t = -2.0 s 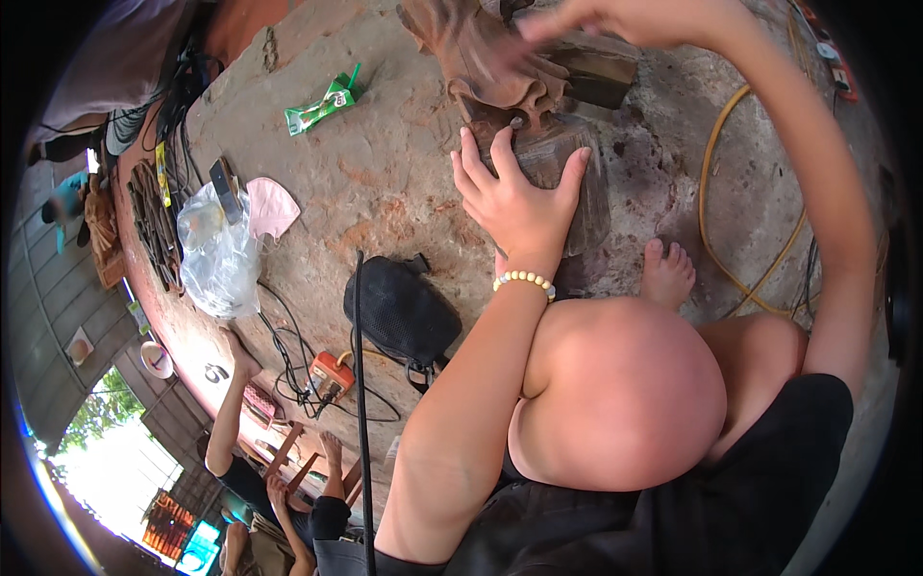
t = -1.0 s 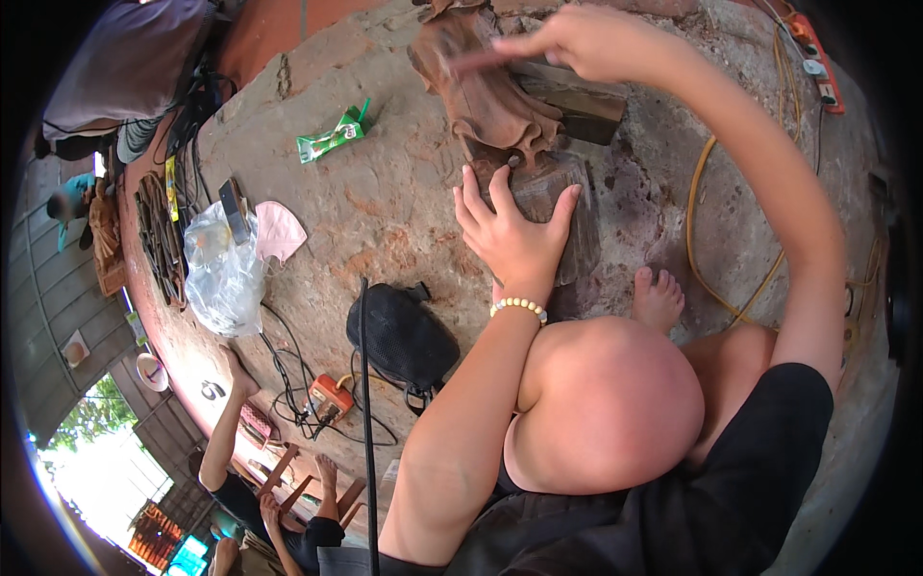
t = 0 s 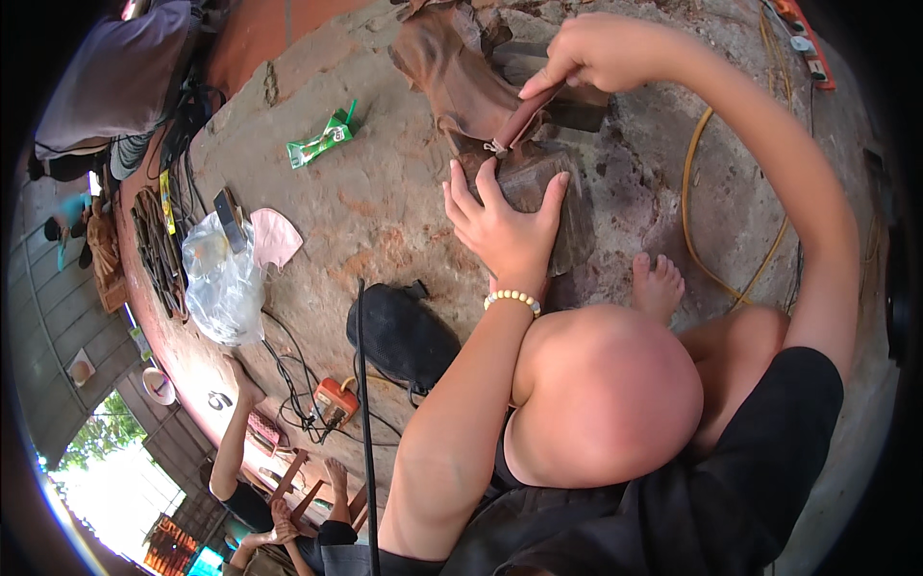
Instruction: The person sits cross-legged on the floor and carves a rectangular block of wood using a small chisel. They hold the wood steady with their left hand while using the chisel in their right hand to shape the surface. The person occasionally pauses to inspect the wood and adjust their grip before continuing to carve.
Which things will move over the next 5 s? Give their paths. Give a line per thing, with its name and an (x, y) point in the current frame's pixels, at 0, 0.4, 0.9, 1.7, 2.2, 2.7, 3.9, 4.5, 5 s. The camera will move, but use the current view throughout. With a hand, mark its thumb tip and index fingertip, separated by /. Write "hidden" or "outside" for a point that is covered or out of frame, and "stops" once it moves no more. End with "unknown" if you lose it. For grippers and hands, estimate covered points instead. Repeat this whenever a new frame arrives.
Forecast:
reddish-brown sandpaper-wrapped stick tool: (525, 117) (509, 94) (569, 106) (531, 113) (552, 150) hidden hidden hidden hidden
right hand: (575, 76)/(522, 91) (579, 51)/(521, 67) (614, 89)/(565, 96) (570, 81)/(508, 95) (612, 128)/(576, 137) (533, 186)/(520, 172) (504, 157)/(499, 145) (503, 165)/(496, 156) (513, 176)/(514, 163)

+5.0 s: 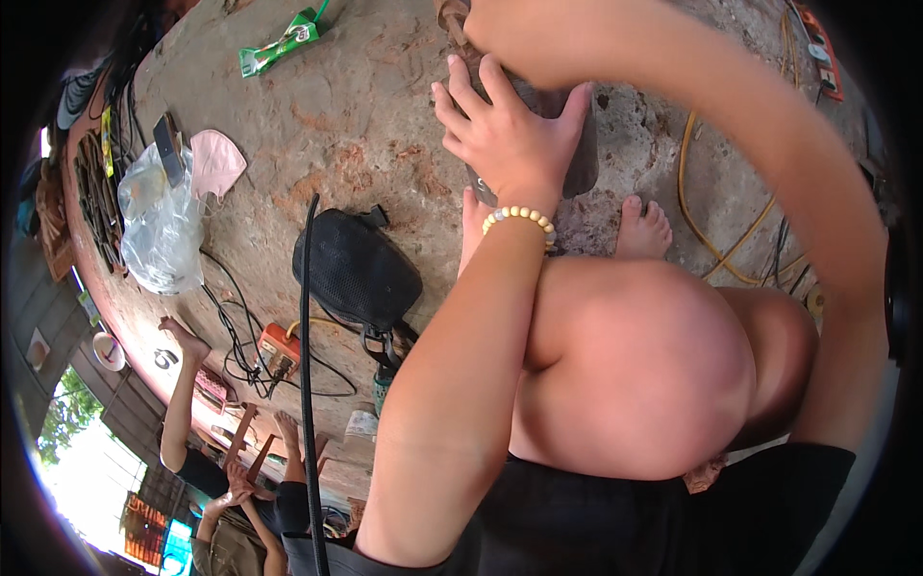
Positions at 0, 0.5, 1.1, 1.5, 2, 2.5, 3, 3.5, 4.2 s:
reddish-brown sandpaper-wrapped stick tool: hidden hidden hidden (531, 59) (533, 16) outside outside outside (569, 27)
left hand: (577, 94)/(493, 58) (562, 93)/(484, 57) (555, 97)/(489, 64) (568, 91)/(486, 57) (570, 96)/(480, 62) (564, 98)/(456, 55) (563, 93)/(447, 56) (565, 99)/(451, 53) (574, 104)/(458, 55)
right hand: (520, 80)/(521, 67) (526, 81)/(521, 69) (536, 102)/(533, 92) (595, 90)/(597, 78) outside outside (527, 1)/outside outside (543, 42)/(513, 29)

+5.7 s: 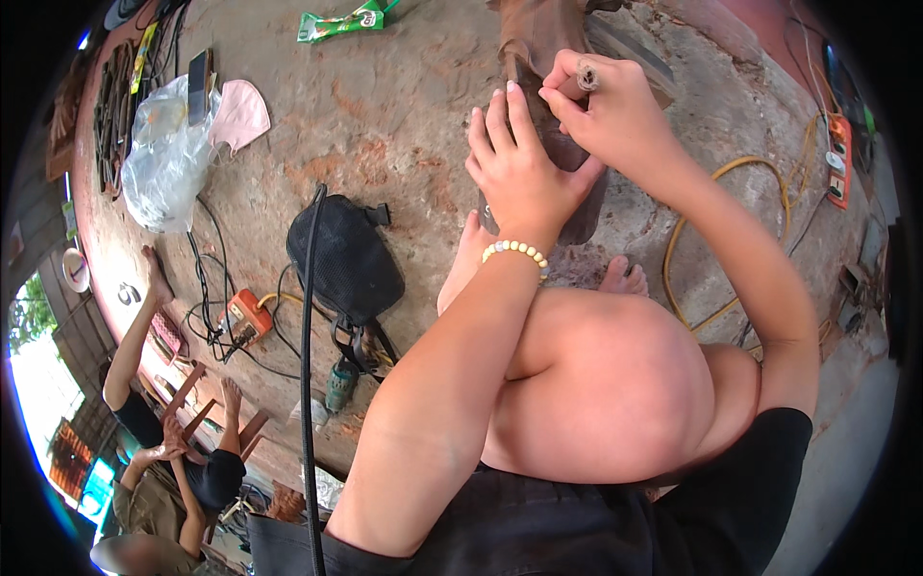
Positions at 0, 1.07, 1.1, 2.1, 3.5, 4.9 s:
reddish-brown sandpaper-wrapped stick tool: (578, 84) hidden hidden (553, 78) (586, 103) (631, 42)
right hand: (550, 89)/(562, 84) (556, 154)/(546, 130) (549, 155)/(533, 131) (548, 52)/(551, 37) (650, 117)/(598, 113) (659, 36)/(646, 13)

